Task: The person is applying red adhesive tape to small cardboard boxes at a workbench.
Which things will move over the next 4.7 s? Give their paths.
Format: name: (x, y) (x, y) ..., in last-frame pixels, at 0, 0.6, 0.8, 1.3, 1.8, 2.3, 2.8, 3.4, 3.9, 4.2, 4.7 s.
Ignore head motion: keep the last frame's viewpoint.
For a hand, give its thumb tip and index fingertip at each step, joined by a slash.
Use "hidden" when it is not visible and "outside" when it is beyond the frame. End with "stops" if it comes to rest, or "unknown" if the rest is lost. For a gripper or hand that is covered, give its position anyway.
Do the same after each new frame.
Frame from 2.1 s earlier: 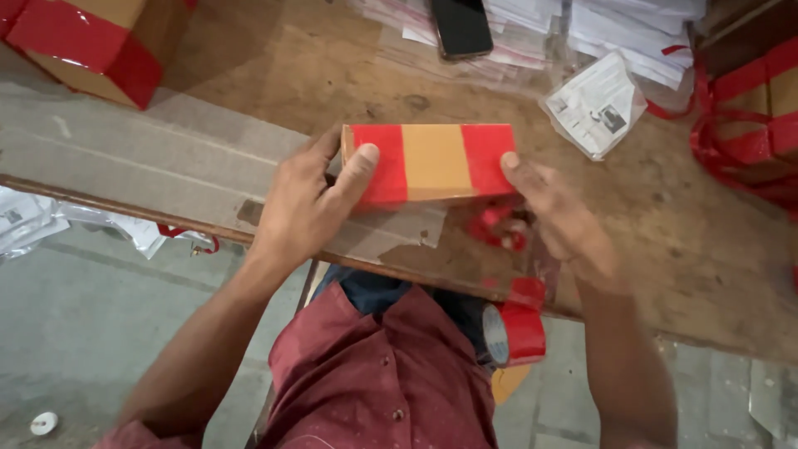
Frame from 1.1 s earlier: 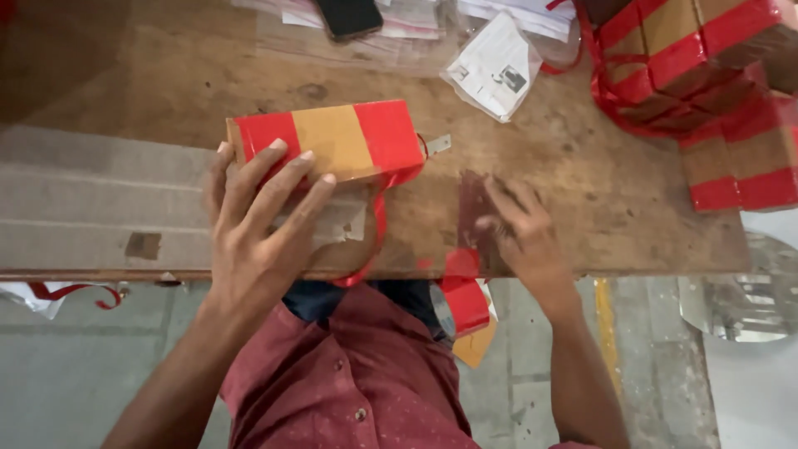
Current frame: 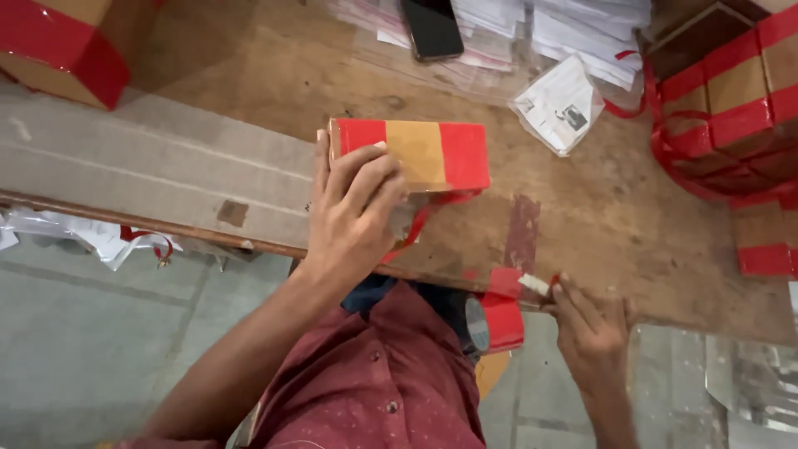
metal cutter blade: (537, 286) (507, 195) (499, 181) (482, 180) (492, 180) (468, 184) (470, 187) (485, 186) (491, 186) (481, 188) (499, 173)
left hand: (393, 197)/(399, 184) (395, 199)/(398, 189) (392, 204)/(398, 191) (392, 201)/(397, 192) (398, 200)/(399, 190) (399, 199)/(397, 188) (398, 209)/(398, 190) (398, 209)/(401, 186) (401, 204)/(403, 189) (400, 208)/(403, 187) (385, 210)/(379, 156)
right hand: (553, 304)/(558, 284) (530, 213)/(532, 190) (515, 200)/(517, 175) (499, 185)/(497, 171) (510, 182)/(497, 170) (492, 194)/(476, 175) (501, 197)/(480, 185) (509, 202)/(494, 199) (519, 194)/(509, 198) (495, 196)/(492, 202) (530, 185)/(523, 197)

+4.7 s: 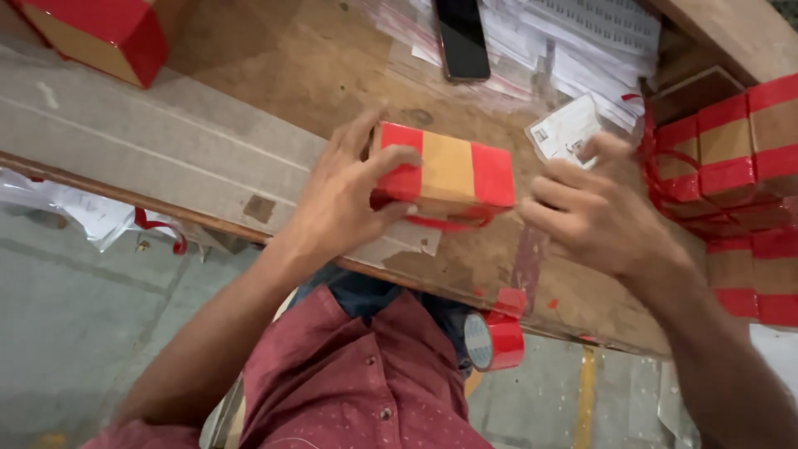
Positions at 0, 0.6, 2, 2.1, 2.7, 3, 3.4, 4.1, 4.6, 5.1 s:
small cardboard box with red tape: (441, 173) (441, 162) (446, 164) (444, 163) (443, 165) (441, 163) (458, 167) (457, 165) (455, 165) (464, 165)
metal cutter blade: (515, 190) (547, 173) (513, 194) (513, 194) (503, 194) (491, 187) (503, 200) (513, 240) (543, 234) (538, 220)
left hand: (406, 211)/(412, 158) (464, 292)/(460, 216) (452, 253)/(461, 228) (451, 254)/(460, 228) (452, 252)/(460, 228) (450, 253)/(459, 228) (452, 247)/(455, 224) (455, 245)/(454, 223) (405, 227)/(420, 198) (462, 221)/(445, 102)
right hand: (546, 205)/(540, 215) (560, 185)/(564, 148) (524, 202)/(522, 185) (526, 201)/(525, 185) (515, 213)/(509, 184) (505, 207)/(499, 177) (515, 225)/(505, 194) (524, 258)/(512, 231) (552, 246)/(564, 224) (519, 209)/(576, 141)

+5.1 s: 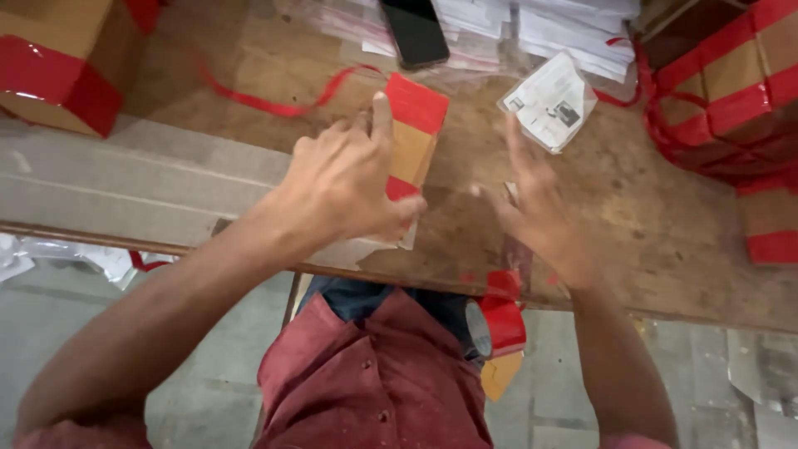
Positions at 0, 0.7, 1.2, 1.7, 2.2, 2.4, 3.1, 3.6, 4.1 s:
small cardboard box with red tape: (401, 152) (404, 200) (395, 200) (400, 205) (398, 200) (395, 206) (400, 205) (398, 193) (393, 190)
left hand: (412, 209)/(369, 93) (354, 238)/(431, 138) (349, 241)/(419, 139) (345, 244)/(420, 135) (352, 239)/(405, 114) (339, 245)/(407, 128) (371, 250)/(392, 140) (357, 251)/(366, 226) (358, 254)/(365, 216)
right hand: (480, 187)/(519, 105) (467, 232)/(428, 166) (468, 228)/(427, 169) (455, 253)/(416, 169) (443, 229)/(395, 186) (437, 234)/(406, 208) (479, 267)/(497, 213) (467, 242)/(469, 219) (425, 236)/(412, 217)

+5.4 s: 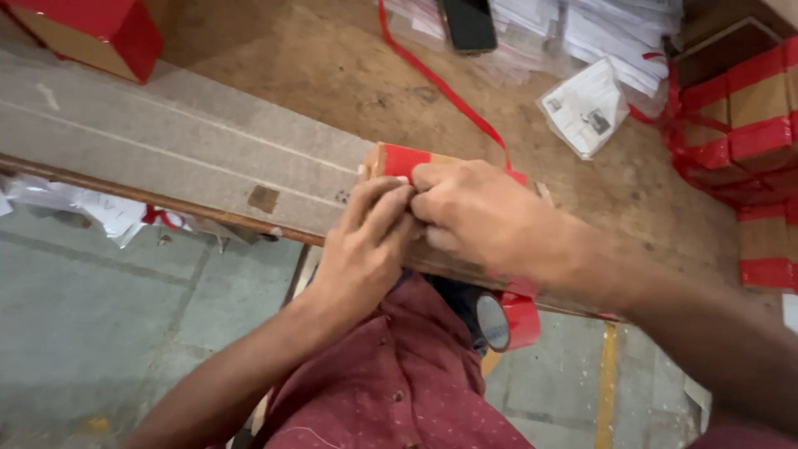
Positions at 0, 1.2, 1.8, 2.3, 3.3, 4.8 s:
small cardboard box with red tape: (443, 181) (439, 195) (454, 200) (451, 202) (454, 197) (454, 143)
metal cutter blade: (545, 195) (545, 195) (545, 195) (545, 195) (539, 234) (475, 171)
left hand: (402, 240)/(413, 213) (400, 251)/(415, 218) (409, 231)/(422, 220) (404, 235)/(418, 221) (401, 234)/(420, 212) (418, 175)/(428, 159)
right hand: (431, 234)/(437, 221) (448, 236)/(459, 227) (551, 255)/(564, 229) (531, 299)/(553, 253) (468, 308)/(510, 241) (502, 174)/(494, 161)

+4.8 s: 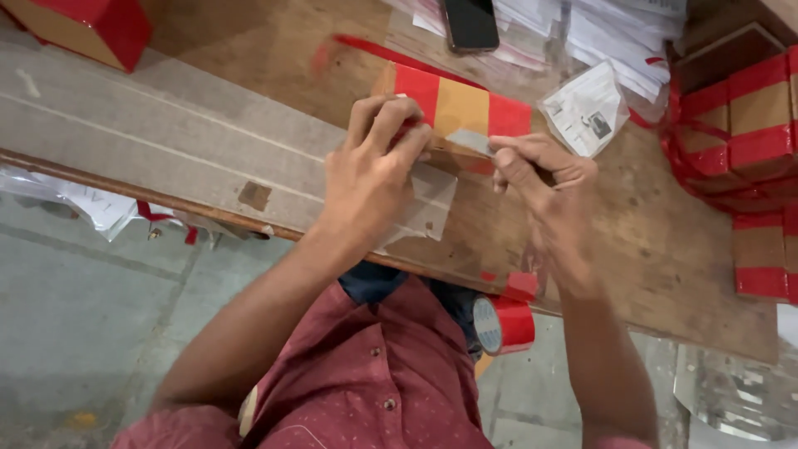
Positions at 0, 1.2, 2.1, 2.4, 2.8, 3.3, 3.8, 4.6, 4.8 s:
small cardboard box with red tape: (456, 120) (468, 126) (482, 141) (478, 143) (479, 148) (475, 144) (474, 143) (482, 155) (473, 156)
metal cutter blade: (478, 142) (641, 163) (579, 200) stops
left hand: (418, 153)/(428, 136) (428, 156)/(433, 149) (430, 139)/(525, 90) (423, 141)/(536, 102) (451, 127)/(567, 71) (454, 112)/(512, 96) (472, 115)/(501, 104) (449, 174)/(485, 151) (450, 184)/(483, 160)
right hand: (504, 155)/(497, 141) (653, 187)/(649, 176) (509, 192)/(535, 116) (503, 188)/(532, 112) (491, 189)/(540, 135) (504, 188)/(518, 156) (493, 191)/(498, 164) (522, 204)/(528, 193) (532, 189)/(544, 162)

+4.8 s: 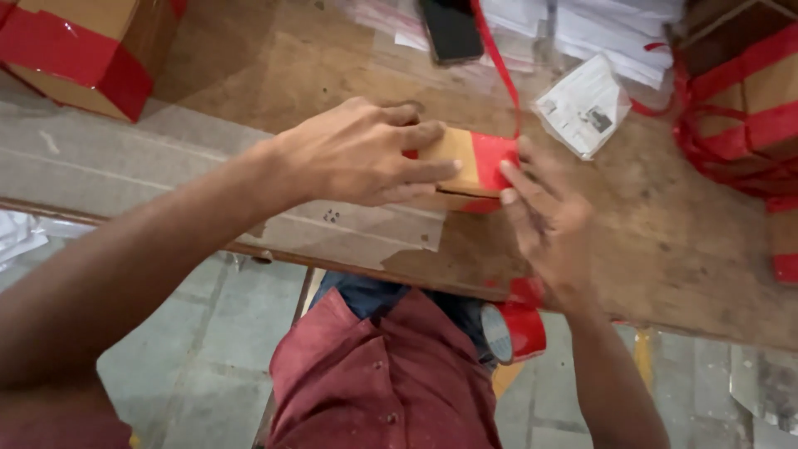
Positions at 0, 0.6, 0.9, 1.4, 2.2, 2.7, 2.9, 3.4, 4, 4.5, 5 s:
small cardboard box with red tape: (443, 165) (462, 176) (483, 177) (485, 203) (506, 225) (506, 225) (506, 225) (506, 225) (506, 225) (506, 225) (493, 244)
roll of red tape: (514, 332) (514, 332) (514, 332) (505, 334) (543, 269) (544, 284) (538, 294) (553, 310) (544, 279) (559, 278) (546, 261)
left hand: (425, 194)/(455, 167) (428, 212)/(463, 178) (439, 237)/(469, 187) (450, 256)/(474, 211) (531, 310)/(530, 203) (521, 260)/(531, 231) (506, 252)/(517, 237) (501, 293)/(483, 283) (500, 240)/(544, 205) (550, 243)/(563, 208) (527, 174)/(544, 129)
right hand: (513, 192)/(520, 164) (505, 229)/(511, 189) (540, 309)/(559, 298) (522, 310)/(524, 301) (570, 256)/(564, 246) (564, 249)/(549, 239) (557, 256)/(544, 250) (547, 283)/(538, 271) (546, 250)/(542, 243) (549, 237)/(544, 224) (527, 264)/(556, 227)

